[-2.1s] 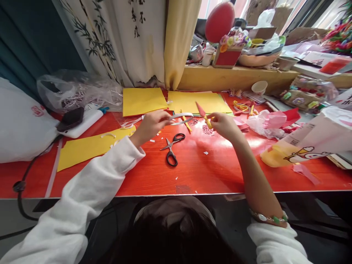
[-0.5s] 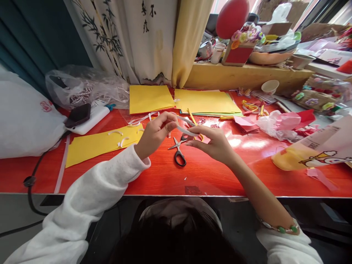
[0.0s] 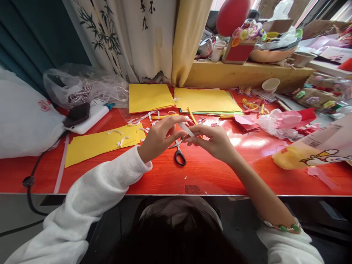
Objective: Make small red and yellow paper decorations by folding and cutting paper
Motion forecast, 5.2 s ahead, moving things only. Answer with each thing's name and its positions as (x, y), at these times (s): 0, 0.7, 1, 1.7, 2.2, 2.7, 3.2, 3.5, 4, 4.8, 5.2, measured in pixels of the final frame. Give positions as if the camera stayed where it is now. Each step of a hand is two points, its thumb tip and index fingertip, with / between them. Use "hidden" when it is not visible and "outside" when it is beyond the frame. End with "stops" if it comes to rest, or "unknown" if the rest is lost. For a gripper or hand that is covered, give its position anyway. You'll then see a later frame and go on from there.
red and yellow paper decoration: (200, 134) (200, 134) (200, 134) (200, 134) (200, 134) (200, 134) (197, 134) (196, 122) (195, 126) hidden hidden
thin white tape roll: (186, 129) (183, 127) (184, 128) (188, 127) (223, 109) (224, 119) (225, 129) stops
short white tape strip: hidden hidden hidden hidden hidden hidden hidden hidden (186, 127) (182, 123) (184, 117)
left hand: (186, 133)/(187, 121) (183, 132)/(185, 135) (179, 127)/(178, 129) (186, 133)/(186, 126) (181, 132)/(183, 136) (181, 131)/(187, 122) (184, 134)/(185, 131) (187, 134)/(188, 126) (182, 130)/(191, 131) (180, 125)/(180, 129) (183, 126)/(181, 130)
right hand: (187, 139)/(184, 136) (181, 141)/(182, 138) (186, 133)/(181, 126) (190, 130)/(186, 134) (226, 108)/(217, 108) (221, 125)/(230, 108) (202, 136)/(205, 140) (195, 127)/(198, 125) (190, 131)/(192, 127) (192, 132)/(194, 142) (189, 132)/(184, 141)

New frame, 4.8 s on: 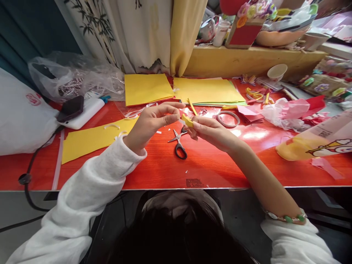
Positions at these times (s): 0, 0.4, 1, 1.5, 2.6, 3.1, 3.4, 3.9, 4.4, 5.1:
red and yellow paper decoration: (187, 120) (180, 125) (192, 116) (191, 110) (182, 123) (184, 127) (185, 117) (189, 118) (195, 136) (193, 141)
short white tape strip: (182, 114) (184, 107) (188, 97) (185, 100) (179, 85) (184, 93) (184, 91) (182, 117) (191, 135) (192, 139)
left hand: (180, 116)/(179, 121) (183, 117)/(181, 122) (186, 129)/(185, 104) (182, 127)/(182, 106) (189, 132)/(178, 94) (188, 129)/(181, 99) (190, 128)/(181, 99) (183, 117)/(181, 121) (191, 132)/(193, 133) (191, 137)/(193, 137)
right hand: (193, 124)/(195, 135) (190, 124)/(185, 134) (185, 122)/(200, 118) (193, 114)/(188, 109) (186, 130)/(178, 128) (187, 131)/(181, 136) (187, 121)/(183, 123) (191, 116)/(187, 118) (186, 131)/(183, 131) (188, 141)/(186, 138)

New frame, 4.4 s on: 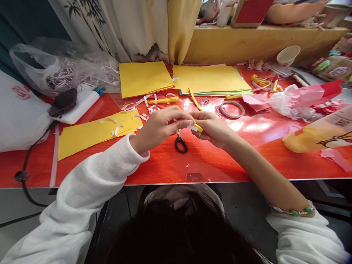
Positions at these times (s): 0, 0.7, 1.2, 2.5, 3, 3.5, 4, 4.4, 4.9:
red and yellow paper decoration: (197, 127) (195, 133) (196, 135) (183, 112) (179, 127) (176, 123) (180, 123) (165, 130) (177, 96)
black-handled scissors: (181, 138) (181, 138) (181, 138) (181, 138) (181, 138) (181, 138) (187, 134) (196, 108) (195, 103)
short white tape strip: (192, 128) (193, 132) hidden (182, 115) (179, 110) (175, 110) (179, 112) (176, 108) hidden
left hand: (192, 124)/(195, 125) (192, 129)/(194, 130) (195, 133)/(193, 131) (183, 105)/(187, 113) (182, 110)/(179, 114) (176, 109)/(182, 102) (177, 116)/(187, 106) (181, 113)/(184, 106) (177, 113)/(179, 115)
right hand: (187, 124)/(184, 123) (189, 134)/(187, 131) (189, 136)/(185, 132) (188, 109)/(181, 111) (185, 116)/(186, 112) (183, 139)/(186, 126) (192, 138)/(196, 131) (198, 116)/(200, 104) (197, 116)/(189, 100)

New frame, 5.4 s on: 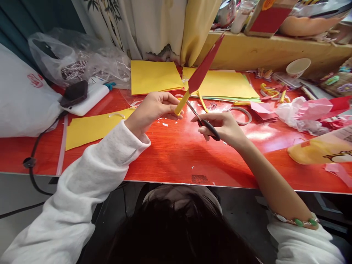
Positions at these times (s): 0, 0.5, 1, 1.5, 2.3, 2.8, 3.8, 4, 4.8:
red and yellow paper decoration: (190, 89) (196, 90) (201, 97) (199, 99) (199, 105) (196, 116) (201, 117) (200, 116) (204, 113)
short white tape strip: hidden hidden hidden hidden (184, 102) hidden hidden hidden (198, 106)
left hand: (184, 109)/(181, 107) (185, 112)/(182, 112) (182, 113)/(182, 112) (180, 113)/(179, 112) (186, 110)/(188, 99) (201, 115)/(191, 119) (193, 119)/(201, 116) (193, 118)/(201, 116) (196, 109)/(203, 98)
right hand: (196, 130)/(192, 124) (196, 126)/(191, 125) (197, 126)/(193, 131) (197, 126)/(199, 131) (227, 99)/(225, 95) (194, 120)/(193, 121) (201, 119)/(197, 122) (200, 119)/(195, 121) (204, 118)/(197, 115)

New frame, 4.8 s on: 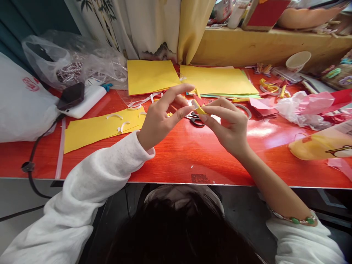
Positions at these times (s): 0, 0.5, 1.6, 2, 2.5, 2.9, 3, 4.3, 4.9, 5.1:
red and yellow paper decoration: (200, 111) (198, 114) (202, 107) (205, 107) (206, 106) (205, 106) (206, 106) (221, 99) stops
left hand: (192, 108)/(199, 96) (198, 113)/(200, 105) (197, 115)/(204, 107) (197, 116)/(204, 108) (195, 116)/(202, 109) (194, 116)/(202, 108) (195, 117)/(201, 108) (190, 116)/(191, 122) stops
right hand: (200, 116)/(194, 113) (198, 120)/(192, 118) (197, 121)/(190, 122) stops

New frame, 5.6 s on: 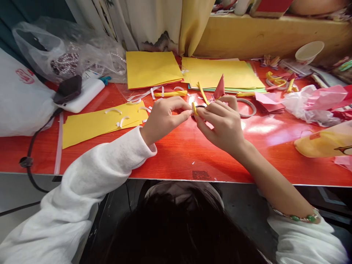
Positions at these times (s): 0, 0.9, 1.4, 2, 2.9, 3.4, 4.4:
red and yellow paper decoration: (213, 99) (196, 104) (202, 90) (214, 92) (204, 95) (201, 89) (204, 89)
left hand: (190, 111)/(192, 117) (168, 93)/(171, 93) (188, 99)/(183, 93) (199, 114)/(202, 89) (201, 123)/(205, 111) (195, 113)/(207, 104) (201, 119)/(198, 104)
right hand: (196, 114)/(193, 118) (199, 110)/(193, 111) (200, 111)/(200, 96) (214, 93)/(203, 96) (213, 98)/(204, 104) (206, 102)/(194, 94) (208, 100)/(194, 92)

